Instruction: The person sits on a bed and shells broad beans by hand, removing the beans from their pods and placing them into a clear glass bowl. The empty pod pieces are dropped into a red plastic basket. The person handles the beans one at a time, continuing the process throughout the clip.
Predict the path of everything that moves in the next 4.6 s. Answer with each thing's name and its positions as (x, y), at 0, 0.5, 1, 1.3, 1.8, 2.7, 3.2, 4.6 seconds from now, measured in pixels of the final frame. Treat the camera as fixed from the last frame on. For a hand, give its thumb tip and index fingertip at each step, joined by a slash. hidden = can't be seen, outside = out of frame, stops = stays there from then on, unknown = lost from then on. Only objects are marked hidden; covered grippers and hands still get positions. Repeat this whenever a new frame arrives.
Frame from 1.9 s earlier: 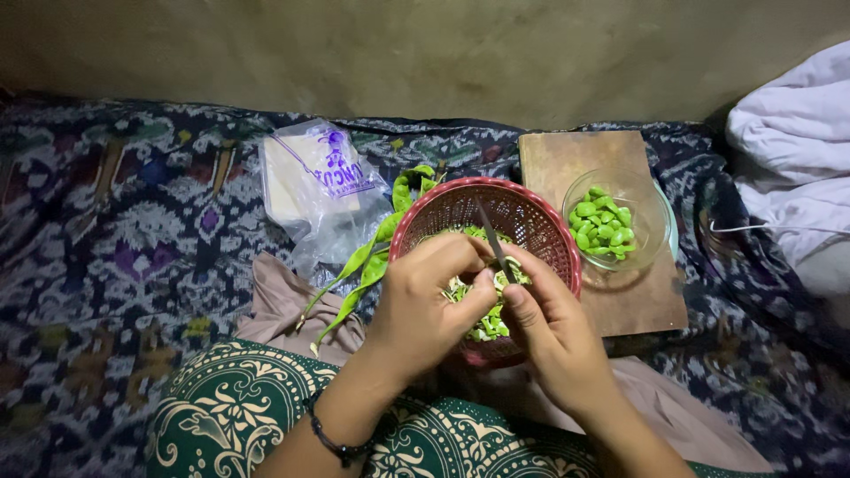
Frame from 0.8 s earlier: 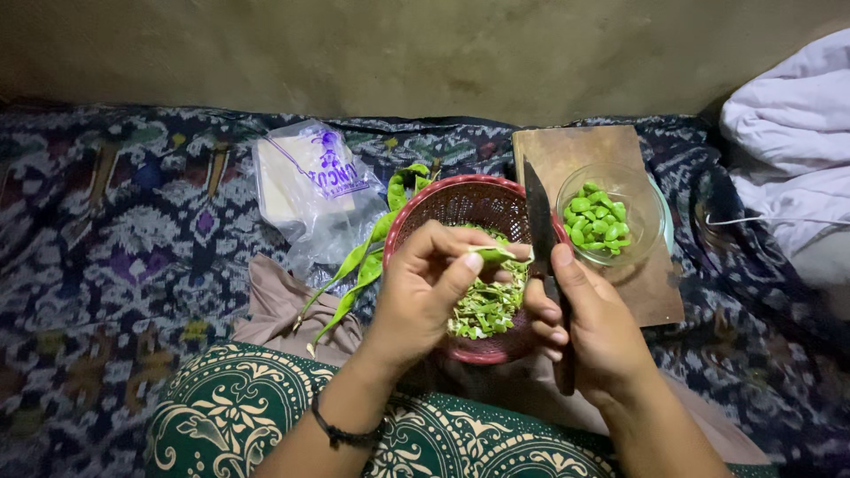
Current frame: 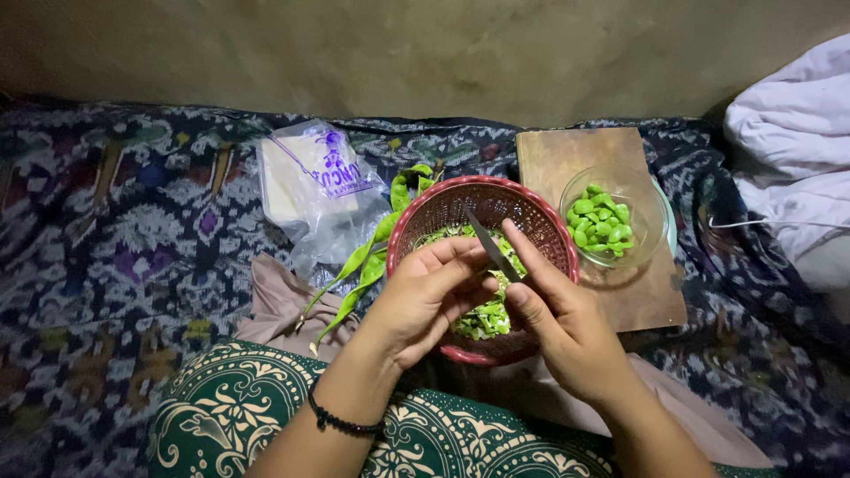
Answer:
knife with wooden handle: (513, 276) (511, 273) (536, 270) (501, 290) (507, 283) (511, 276) (506, 279) (490, 308)
green bean in its skin: (494, 263) (507, 262) (492, 263) (483, 250) (491, 262) (482, 249) (503, 261) (503, 274)
left hand: (472, 255)/(485, 249) (475, 267)/(488, 258) (482, 263)/(491, 247) (469, 266)/(478, 237) (472, 265)/(474, 250) (471, 251)/(478, 242) (481, 263)/(486, 252) (488, 283)/(491, 243)
right hand: (512, 292)/(509, 230) (518, 289)/(505, 246) (543, 269)/(525, 220) (503, 307)/(511, 226) (507, 296)/(497, 245) (518, 287)/(520, 220) (508, 295)/(497, 241) (517, 298)/(534, 232)

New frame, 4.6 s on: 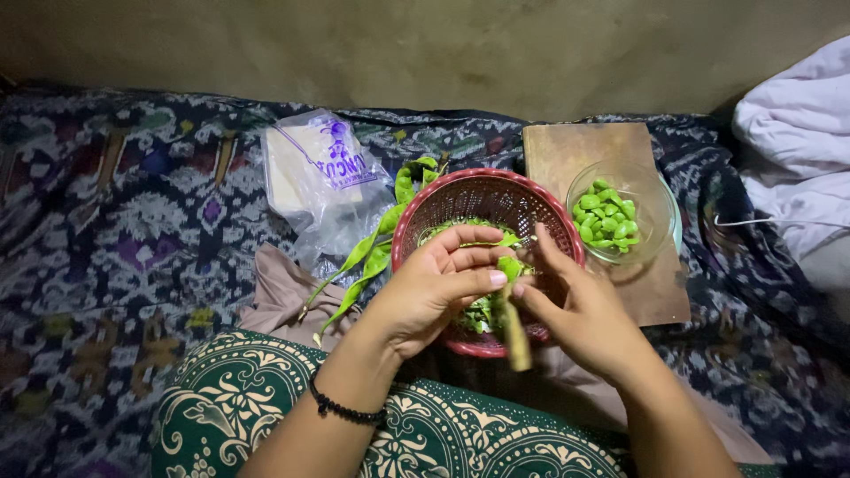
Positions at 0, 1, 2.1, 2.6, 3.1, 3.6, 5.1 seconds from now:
left hand: (493, 277)/(497, 237) (500, 272)/(494, 239) (493, 263)/(498, 244) (490, 257)/(498, 244) (507, 266)/(514, 259) (505, 263)/(508, 261) (497, 254)/(511, 251)
right hand: (521, 293)/(539, 227) (521, 289)/(529, 271) (578, 274)/(561, 271) (531, 277)/(530, 258) (527, 274)/(533, 262) (519, 274)/(532, 262) (528, 272)/(525, 252)

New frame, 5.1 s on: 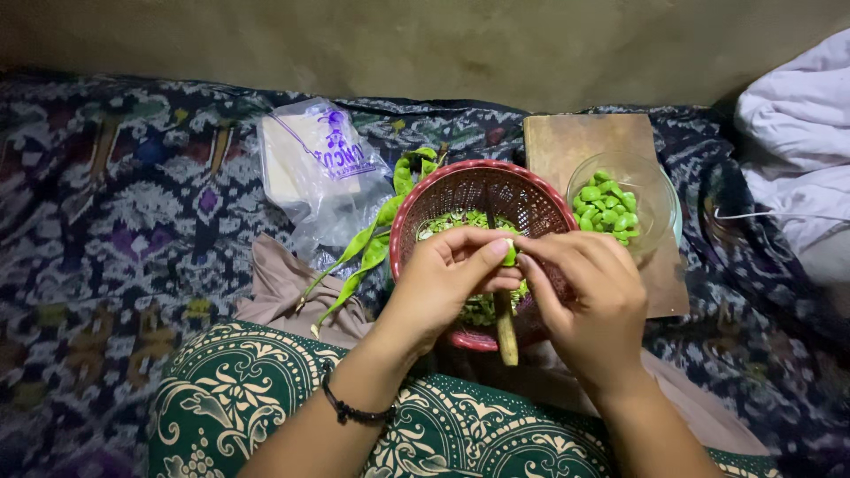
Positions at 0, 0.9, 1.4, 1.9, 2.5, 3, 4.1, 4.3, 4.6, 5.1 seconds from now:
left hand: (497, 243)/(512, 240) (508, 257)/(512, 257) (498, 249)/(517, 250) (492, 247)/(515, 244) (505, 256)/(514, 257) (511, 262)/(514, 272) (494, 238)/(517, 239) (513, 261)/(524, 236) (505, 249)/(510, 234) (504, 256)/(514, 254)
right hand: (529, 261)/(527, 241) (519, 278)/(535, 260) (566, 252)/(554, 251) (531, 261)/(530, 240) (530, 272)/(527, 246) (520, 278)/(530, 254) (526, 260)/(531, 244) (530, 257)/(537, 243) (528, 258)/(530, 223) (518, 273)/(529, 254)

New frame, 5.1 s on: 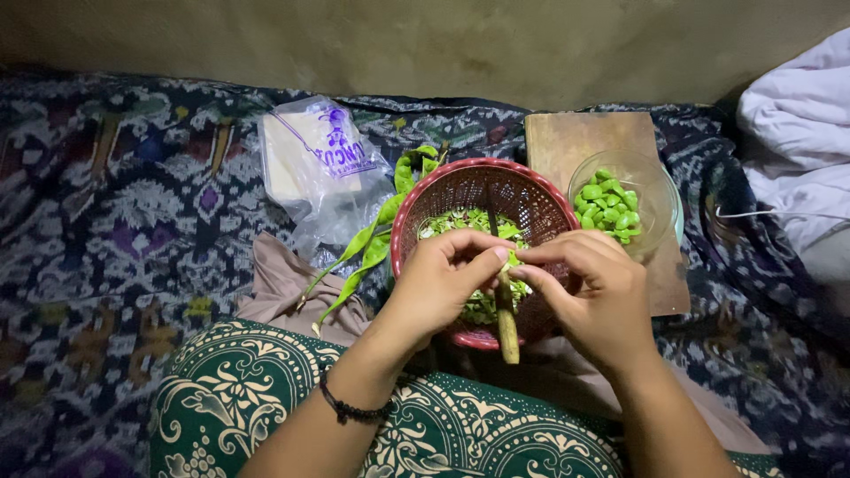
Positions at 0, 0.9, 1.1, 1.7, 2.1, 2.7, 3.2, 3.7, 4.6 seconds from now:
green bean in its skin: (511, 259) (526, 259) (530, 261) (515, 261) (517, 258) (520, 269) (532, 268) (532, 268) (518, 262)
left hand: (503, 255)/(514, 253) (518, 264)/(527, 253) (514, 264)/(529, 254) (503, 255)/(507, 250) (506, 258)/(506, 256) (513, 266)/(515, 260) (516, 268)/(519, 263) (511, 263)/(524, 258) (504, 258)/(516, 260)
right hand: (517, 271)/(529, 253) (546, 257)/(541, 260) (558, 249)/(541, 252) (518, 271)/(523, 251) (524, 271)/(525, 256) (523, 271)/(538, 263) (558, 248)/(546, 242) (595, 232)/(584, 261) (531, 267)/(540, 254)

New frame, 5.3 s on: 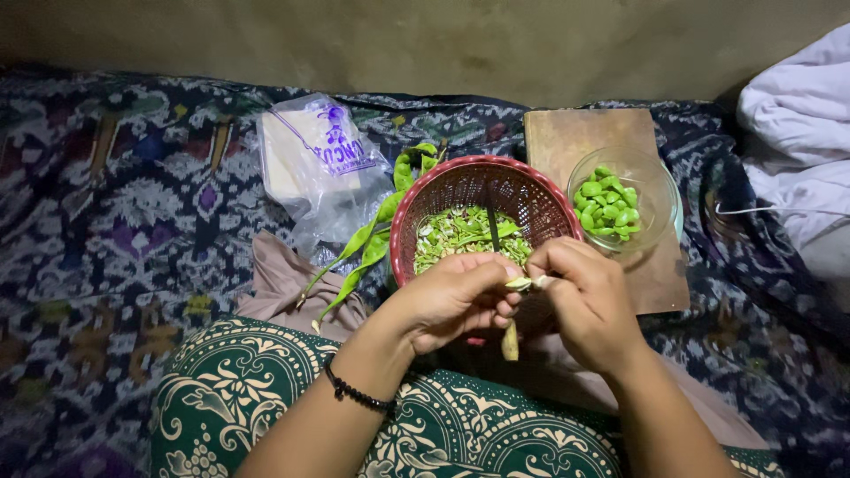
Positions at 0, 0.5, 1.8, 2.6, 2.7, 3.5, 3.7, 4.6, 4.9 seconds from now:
green bean in its skin: (519, 283) (502, 255) (514, 255) (523, 261) (521, 258) (518, 251) (512, 248) (512, 260) (514, 245)
left hand: (510, 272)/(518, 284) (489, 247)/(509, 257) (513, 272)/(513, 240) (522, 273)/(521, 257) (522, 270)/(526, 256) (502, 259)/(523, 237) (500, 254)/(512, 235) (508, 254)/(499, 260) (505, 245)/(501, 253)
right hand: (551, 280)/(545, 278) (529, 261)/(533, 249) (527, 260)/(529, 249) (533, 262)/(540, 259) (537, 264)/(541, 259) (550, 251)/(541, 258) (534, 261)/(531, 241) (520, 269)/(534, 256) (525, 258)/(536, 242)

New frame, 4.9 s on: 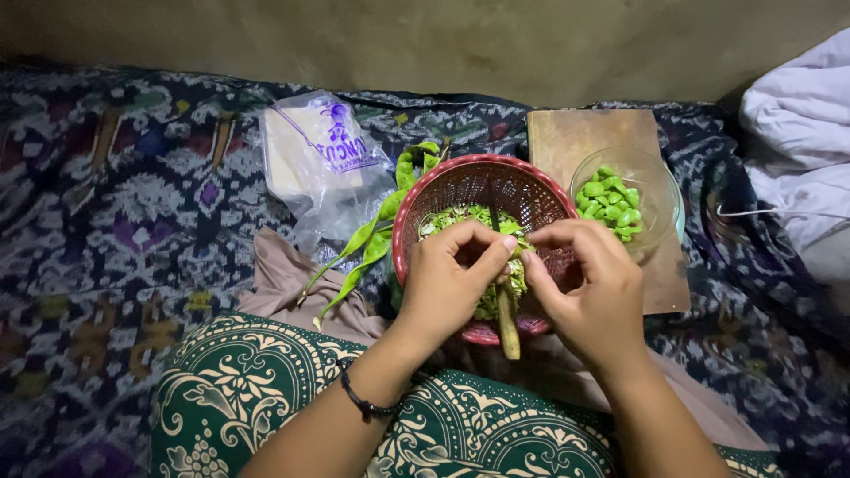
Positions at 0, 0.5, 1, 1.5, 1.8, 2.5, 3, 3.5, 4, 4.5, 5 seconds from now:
green bean in its skin: (519, 243) (517, 258) (519, 253) (509, 242) (515, 241) (518, 253) (522, 260) (531, 257) (518, 244) (519, 249) (518, 252)
left hand: (510, 243)/(506, 250) (510, 253)/(502, 264) (504, 243)/(508, 256) (489, 233)/(506, 232) (502, 242)/(514, 236) (513, 257)/(512, 253) (518, 259)/(518, 256) (519, 259)/(533, 254) (509, 249)/(519, 235) (505, 248)/(514, 247) (507, 248)/(516, 247)
right hand: (529, 256)/(541, 240) (521, 269)/(536, 245) (527, 267)/(541, 251) (537, 248)/(553, 243) (523, 255)/(533, 237) (528, 263)/(536, 252) (532, 261)/(542, 248) (560, 249)/(546, 252) (527, 259)/(536, 241) (536, 255)/(539, 243) (529, 257)/(534, 247)

